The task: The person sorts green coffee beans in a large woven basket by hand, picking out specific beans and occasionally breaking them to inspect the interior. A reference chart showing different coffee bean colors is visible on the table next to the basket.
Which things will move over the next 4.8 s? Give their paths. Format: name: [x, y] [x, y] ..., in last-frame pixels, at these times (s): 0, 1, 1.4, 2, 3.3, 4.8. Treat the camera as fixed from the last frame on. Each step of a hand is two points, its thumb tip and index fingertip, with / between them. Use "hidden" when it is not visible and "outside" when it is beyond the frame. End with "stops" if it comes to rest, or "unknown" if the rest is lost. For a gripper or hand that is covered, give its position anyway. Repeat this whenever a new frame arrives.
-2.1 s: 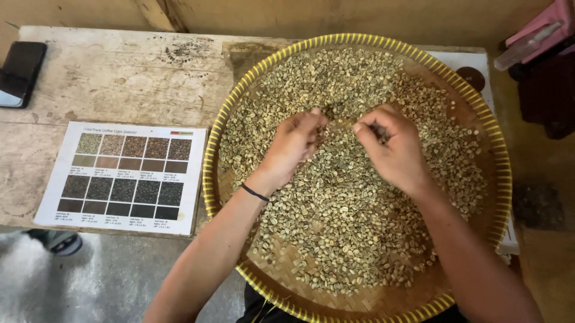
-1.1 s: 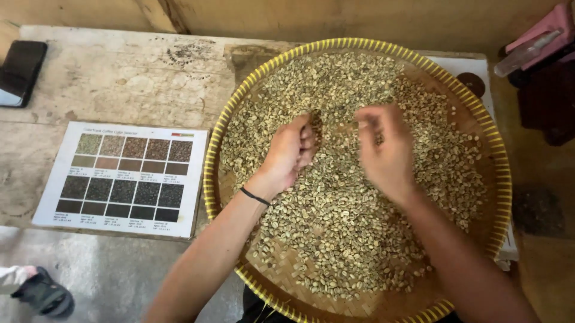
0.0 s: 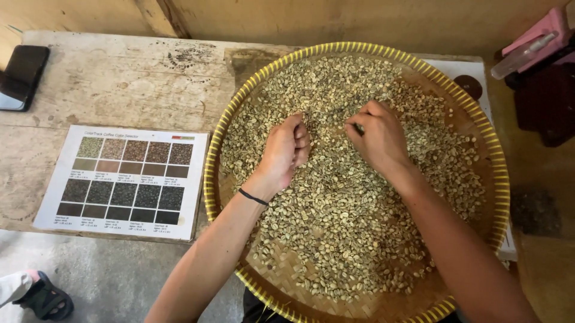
small handful of dark coffee beans: hidden [316, 152] [351, 152] hidden hidden hidden
left hand: [297, 116]/[294, 136] [307, 118]/[328, 137] [349, 117]/[360, 142] outside [399, 191]/[420, 165] [327, 137]/[319, 109]
right hand: [347, 131]/[348, 127] [347, 130]/[335, 130] [358, 127]/[333, 131] [478, 154]/[461, 135] outside [402, 245]/[380, 235]

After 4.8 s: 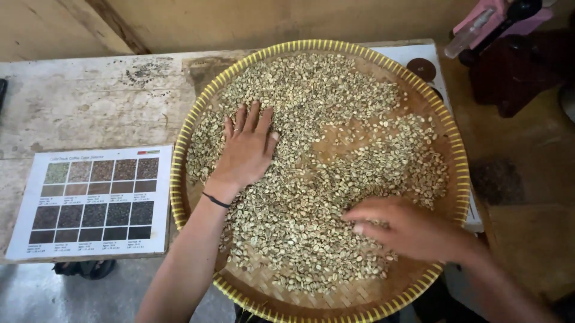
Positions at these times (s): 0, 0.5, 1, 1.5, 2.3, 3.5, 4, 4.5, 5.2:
left hand: [281, 132]/[272, 106] [303, 146]/[305, 127] [302, 143]/[304, 125] [301, 143]/[304, 125] [303, 143]/[306, 125] [308, 146]/[313, 127] [310, 147]/[317, 134] [306, 152]/[318, 142] [318, 176]/[321, 171]
right hand: [360, 228]/[342, 221] [348, 133]/[346, 127] [343, 129]/[342, 124] [346, 128]/[347, 121] [343, 131]/[348, 126] [372, 111]/[376, 108] [361, 136]/[356, 131] [356, 132]/[354, 130] [346, 126]/[346, 123]

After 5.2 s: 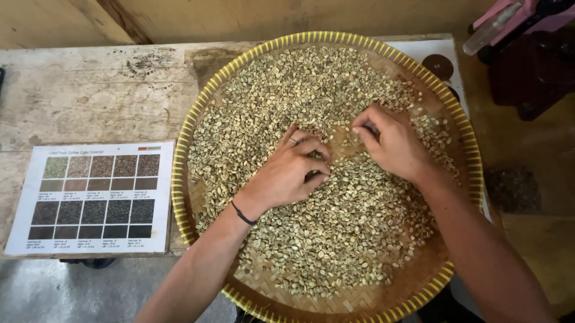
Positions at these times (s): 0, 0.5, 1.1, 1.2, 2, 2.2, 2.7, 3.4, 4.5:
small handful of dark coffee beans: hidden hidden [323, 147] [323, 146] [297, 162] [297, 163] [298, 167] stops
left hand: [326, 181]/[329, 177] [321, 152]/[322, 148] [318, 146]/[316, 148] [317, 145]/[316, 150] [289, 124]/[342, 127] [288, 128]/[331, 126] [292, 130]/[337, 128] [292, 129]/[337, 132] [294, 129]/[337, 133]
right hand: [357, 128]/[356, 125] [346, 143]/[338, 138] [330, 148]/[324, 143] [331, 145]/[326, 143] [312, 161]/[300, 157] [339, 134]/[333, 128] [386, 98]/[385, 92] [401, 95]/[406, 90] [389, 89]/[390, 81]

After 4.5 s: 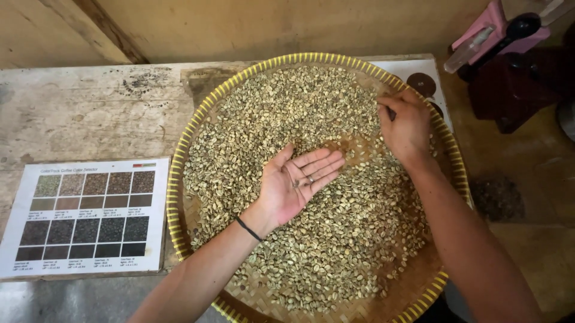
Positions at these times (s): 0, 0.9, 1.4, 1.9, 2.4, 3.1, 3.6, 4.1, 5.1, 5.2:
left hand: [289, 146]/[331, 149] [289, 147]/[331, 150] [283, 144]/[328, 148] [288, 147]/[333, 148] [287, 147]/[332, 147] [287, 149]/[329, 151] [293, 149]/[322, 165] [293, 149]/[312, 167] [288, 144]/[311, 159] [287, 143]/[311, 159]
right hand: [378, 107]/[379, 99] [378, 110]/[382, 109] [339, 149]/[335, 147] [384, 102]/[380, 95] [385, 114]/[386, 105] [319, 173]/[313, 171] [383, 102]/[382, 97] [374, 111]/[373, 105] [378, 115]/[378, 114] [388, 113]/[384, 108]

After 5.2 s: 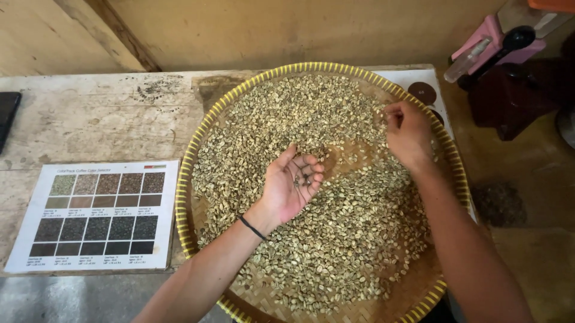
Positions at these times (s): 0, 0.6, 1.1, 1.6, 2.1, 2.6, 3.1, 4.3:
left hand: [292, 147]/[314, 161] [292, 147]/[314, 163] [287, 143]/[324, 151] [254, 132]/[261, 151] [216, 123]/[230, 140] [208, 123]/[227, 141] [222, 126]/[244, 145] [283, 178]/[282, 172]
right hand: [389, 119]/[385, 115] [378, 123]/[383, 119] [325, 155]/[323, 153] [354, 116]/[356, 99] [281, 141]/[277, 111] [293, 227]/[282, 212] [326, 176]/[332, 172] [339, 153]/[347, 159]

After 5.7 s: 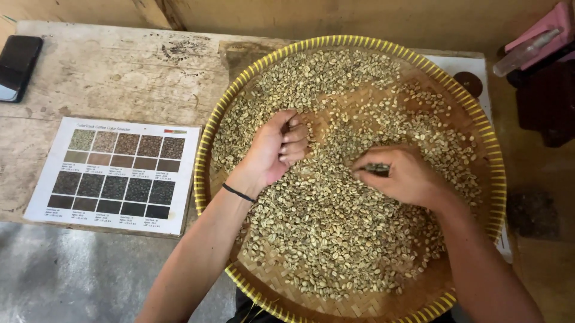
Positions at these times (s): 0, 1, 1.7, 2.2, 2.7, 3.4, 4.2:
left hand: [293, 114]/[293, 125] [309, 124]/[324, 136] [310, 140]/[322, 145] [308, 132]/[324, 134] [305, 128]/[320, 131] [296, 111]/[340, 124] [278, 105]/[271, 126]
right hand: [361, 173]/[357, 173] [340, 165]/[332, 160] [329, 160]/[328, 152] [334, 157]/[332, 152] [331, 157]/[325, 151] [345, 141]/[335, 141] [354, 141]/[341, 133]

